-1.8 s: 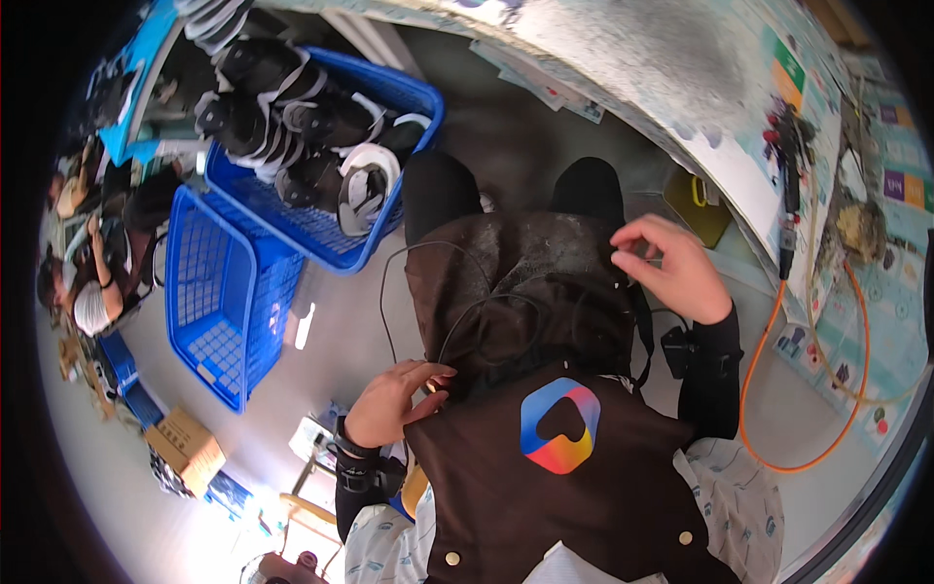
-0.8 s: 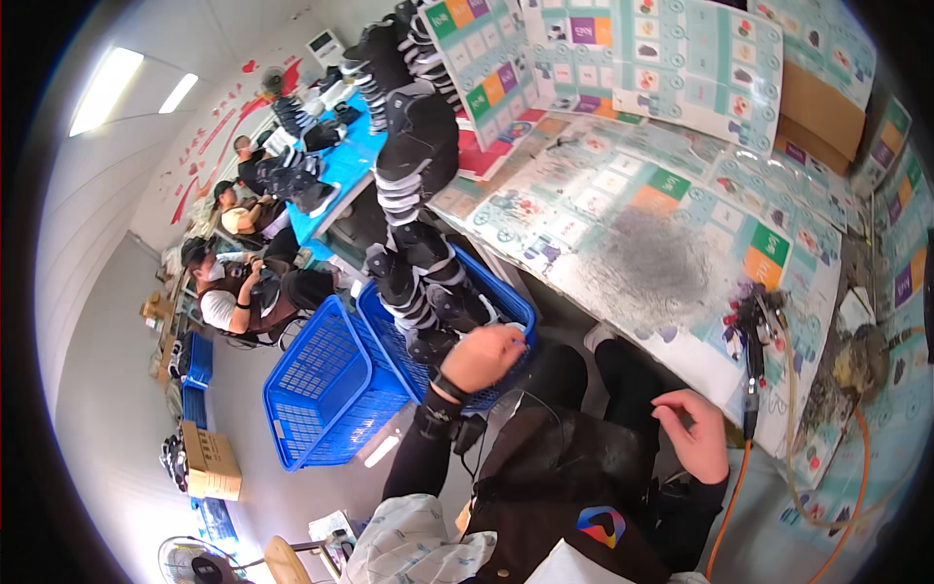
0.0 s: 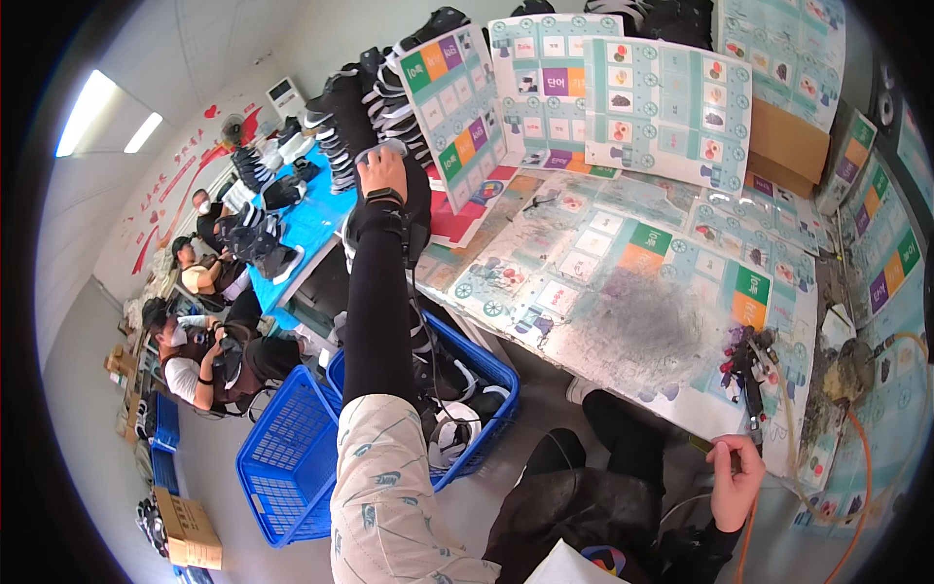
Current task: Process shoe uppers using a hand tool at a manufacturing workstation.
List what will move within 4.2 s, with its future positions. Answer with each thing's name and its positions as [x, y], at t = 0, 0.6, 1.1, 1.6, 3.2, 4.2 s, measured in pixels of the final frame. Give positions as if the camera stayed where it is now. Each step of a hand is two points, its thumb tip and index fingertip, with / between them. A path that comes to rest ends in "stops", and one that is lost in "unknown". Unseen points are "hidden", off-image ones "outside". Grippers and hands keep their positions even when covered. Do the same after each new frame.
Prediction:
black shoe upper with white lining: [454, 432] [454, 432] [461, 428] [467, 426] [595, 469] [594, 406]
left hand: [394, 162]/[392, 154] [394, 188]/[387, 160] [456, 436]/[444, 423] [446, 444]/[438, 453] [562, 467]/[565, 462] [557, 369]/[566, 348]
right hand: [721, 441]/[717, 444] [675, 454]/[674, 457] [652, 466]/[650, 466] [642, 488]/[642, 488] [621, 478]/[624, 474] [669, 405]/[670, 391]

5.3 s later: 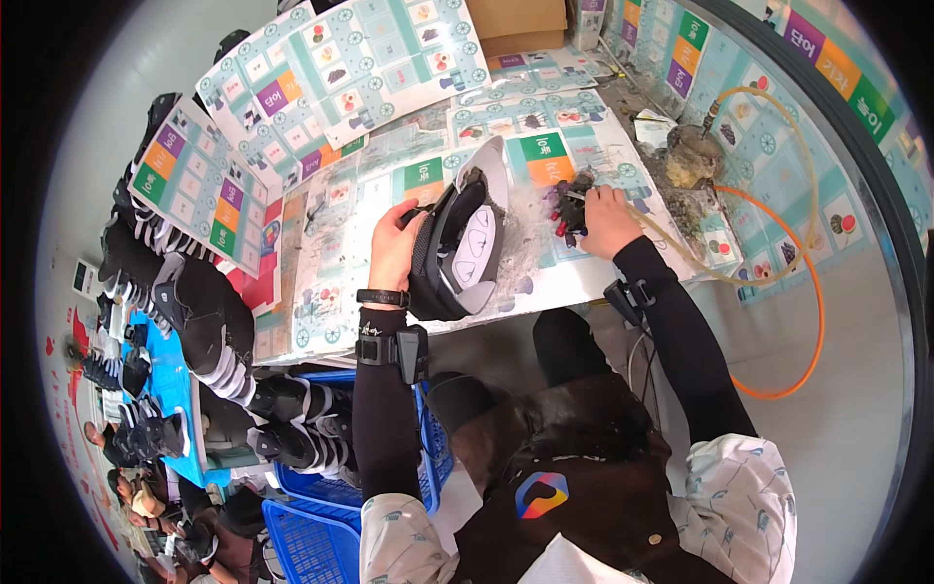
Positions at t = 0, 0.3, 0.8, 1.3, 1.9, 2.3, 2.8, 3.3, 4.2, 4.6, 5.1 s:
black shoe upper with white lining: [458, 241] [457, 245] [458, 250] [459, 251] [459, 251] [449, 229] [453, 198] [446, 206] [436, 239] [429, 234] [434, 251]
glue spray gun with red knob: [574, 207] [591, 187] [532, 262] [547, 249] [557, 246] [568, 257] [528, 235] [533, 248] [528, 235] [520, 234] [522, 255]
left hand: [424, 209]/[418, 197] [419, 217]/[414, 203] [425, 218]/[415, 203] [428, 220]/[417, 205] [427, 222]/[416, 207] [409, 217]/[393, 189] [415, 204]/[400, 171] [390, 179]/[386, 174] [382, 234]/[378, 199] [370, 224]/[378, 208] [396, 207]/[394, 229]
right hand: [589, 229]/[595, 205] [596, 211]/[588, 198] [545, 275]/[540, 266] [558, 272]/[555, 263] [568, 269]/[569, 256] [580, 287]/[567, 271] [540, 252]/[536, 238] [544, 262]/[538, 244] [544, 248]/[539, 240] [532, 250]/[532, 242] [541, 264]/[537, 253]

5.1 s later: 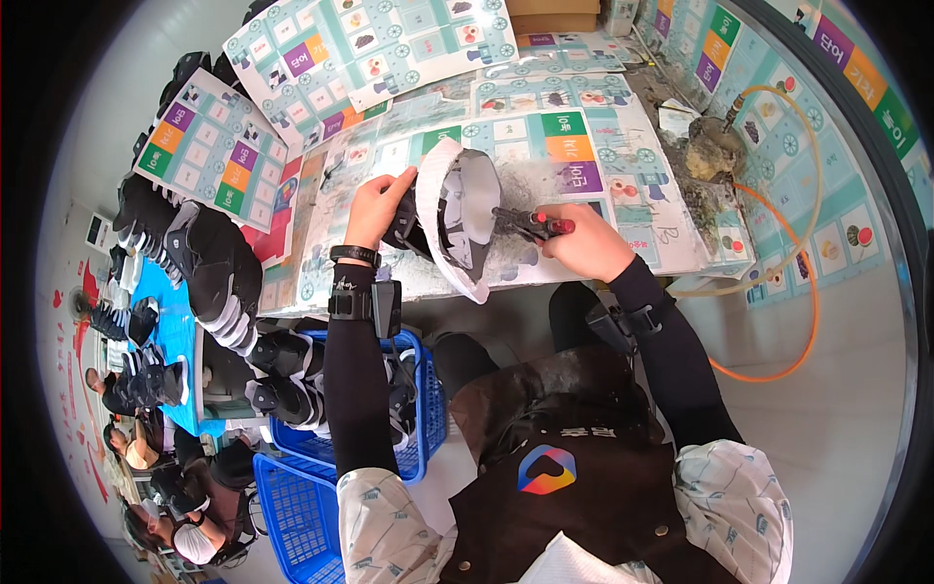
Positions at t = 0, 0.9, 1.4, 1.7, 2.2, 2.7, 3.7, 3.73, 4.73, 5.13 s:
black shoe upper with white lining: [445, 213] [442, 228] [452, 225] [454, 225] [454, 227] [456, 219] [456, 139] [465, 133] [457, 142] [462, 131]
glue spray gun with red knob: [531, 225] [525, 220] [531, 207] [528, 239] [537, 233] [539, 253] [677, 214] [672, 216] [588, 223] [592, 208]
left hand: [412, 167]/[408, 189] [406, 178]/[402, 191] [410, 176]/[402, 188] [409, 177]/[401, 190] [408, 180]/[401, 193] [409, 171]/[401, 179] [508, 131]/[496, 126] [525, 140]/[514, 136] [520, 120]/[515, 123] [517, 142]/[515, 133]
right hand: [549, 236]/[547, 224] [539, 236]/[532, 224] [535, 234]/[538, 230] [534, 261]/[528, 251] [543, 249]/[541, 237] [549, 278]/[540, 265] [669, 246]/[657, 211] [663, 247]/[650, 213] [592, 246]/[585, 232] [599, 225]/[592, 213]

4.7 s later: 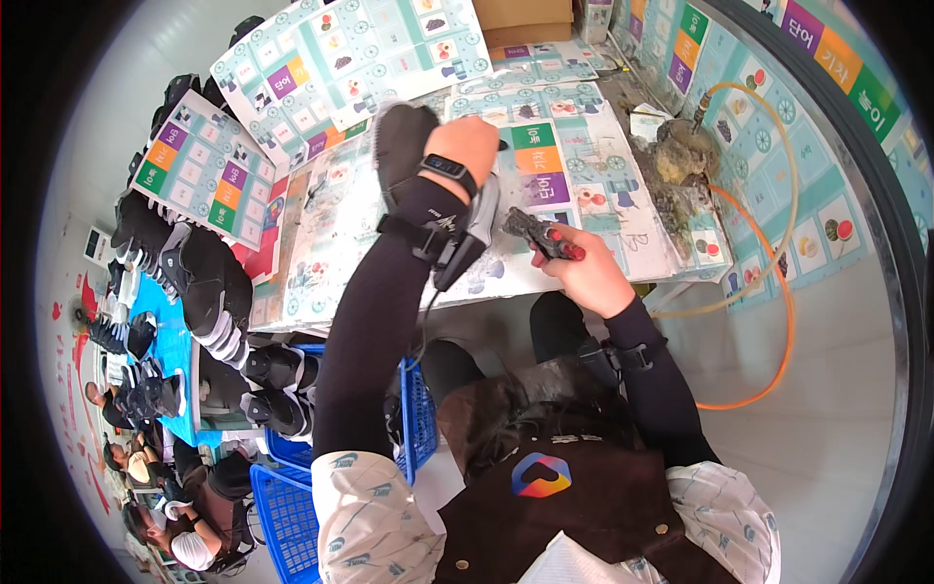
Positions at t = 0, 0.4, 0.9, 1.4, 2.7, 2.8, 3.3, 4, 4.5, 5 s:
black shoe upper with white lining: [420, 164] [424, 153] [433, 148] [429, 207] [416, 202] [426, 220] [423, 223] [431, 240] [403, 228] [443, 213]
glue spray gun with red knob: [541, 237] [545, 221] [548, 213] [542, 232] [563, 220] [584, 200] [607, 214] [607, 214] [592, 201] [570, 235]
left hand: [480, 138]/[476, 141] [476, 160]/[475, 152] [495, 166]/[486, 156] [459, 252]/[451, 224] [426, 238]/[415, 217] [374, 228]/[366, 220] [356, 247]/[351, 222] [345, 271]/[333, 245] [327, 215]/[331, 201] [405, 177]/[402, 186]
right hand: [551, 258]/[545, 245] [557, 237]/[550, 225] [559, 229]/[555, 215] [553, 256]/[548, 247] [572, 256]/[567, 241] [596, 224]/[599, 199] [506, 207]/[511, 200] [520, 232]/[519, 208] [589, 228]/[599, 205] [563, 257]/[555, 241]

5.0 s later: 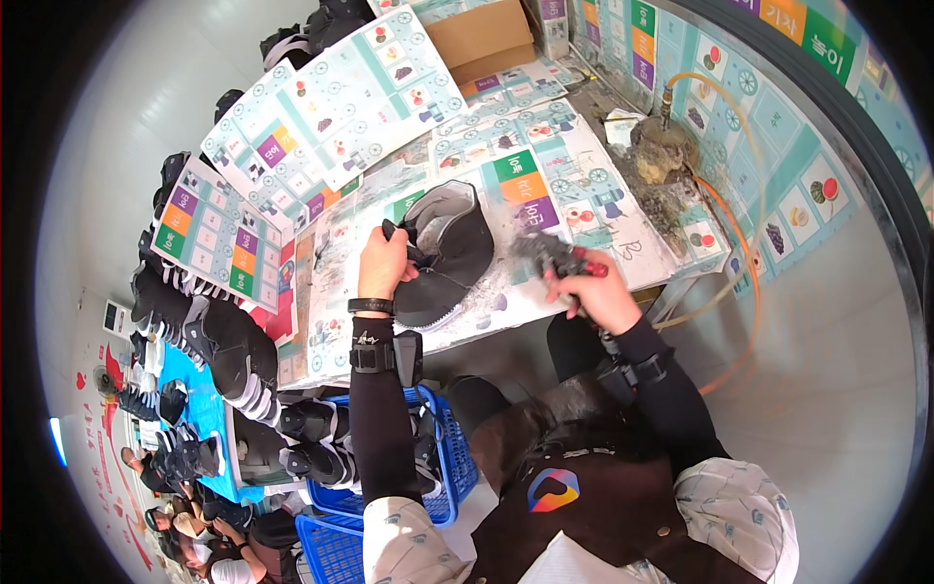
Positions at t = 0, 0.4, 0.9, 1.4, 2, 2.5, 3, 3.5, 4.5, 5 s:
black shoe upper with white lining: [442, 255] [439, 253] [434, 242] [444, 244] [420, 227] [445, 247] [447, 229] [450, 239] [304, 377] [349, 495]
glue spray gun with red knob: [560, 257] [556, 270] [570, 280] [564, 309] [579, 292] [547, 339] [579, 288] [561, 278] [594, 187] [569, 214]
left hand: [400, 228]/[400, 236] [401, 231]/[399, 237] [379, 227]/[379, 228] [401, 205]/[405, 193] [371, 193]/[381, 170] [409, 206]/[421, 191] [406, 193]/[421, 178] [413, 208]/[427, 193] [306, 361]/[296, 353] [345, 508]/[347, 504]
right hand: [559, 279]/[549, 265] [558, 294]/[554, 289] [572, 308]/[563, 290] [566, 328]/[567, 317] [580, 318]/[576, 298] [558, 356]/[555, 337] [578, 313]/[574, 292] [564, 305]/[560, 289] [600, 209]/[602, 174] [535, 247]/[520, 235]

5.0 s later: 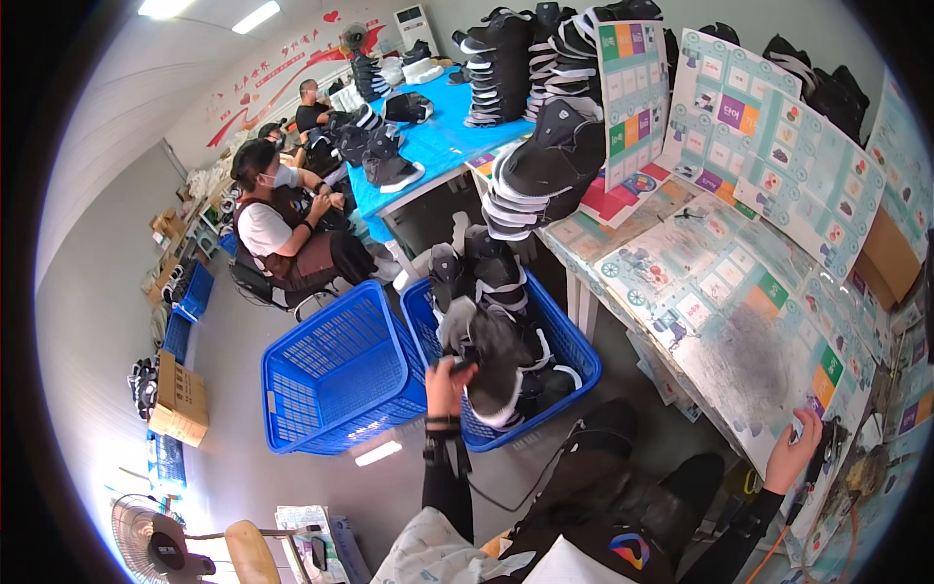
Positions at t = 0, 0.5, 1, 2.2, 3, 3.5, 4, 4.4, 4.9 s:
black shoe upper with white lining: [485, 362] [422, 119] [455, 128] stops
black shoe upper with gray lining: [558, 146] [558, 146] [558, 146] [530, 86] [737, 407] [731, 420] stops
left hand: [451, 353]/[455, 351] [399, 102]/[405, 114] [502, 142]/[488, 130] [527, 84]/[528, 71] [708, 404]/[725, 361] [703, 429]/[726, 392] [699, 431]/[722, 399] [718, 406]/[726, 391] [724, 362]/[714, 367]
right hand: [793, 429]/[800, 413] [800, 443]/[805, 431] [801, 456]/[805, 444] [782, 465]/[785, 456] [772, 430]/[793, 390] [749, 459]/[771, 429] [755, 458]/[764, 439] [771, 435]/[773, 429] [779, 418]/[790, 398]

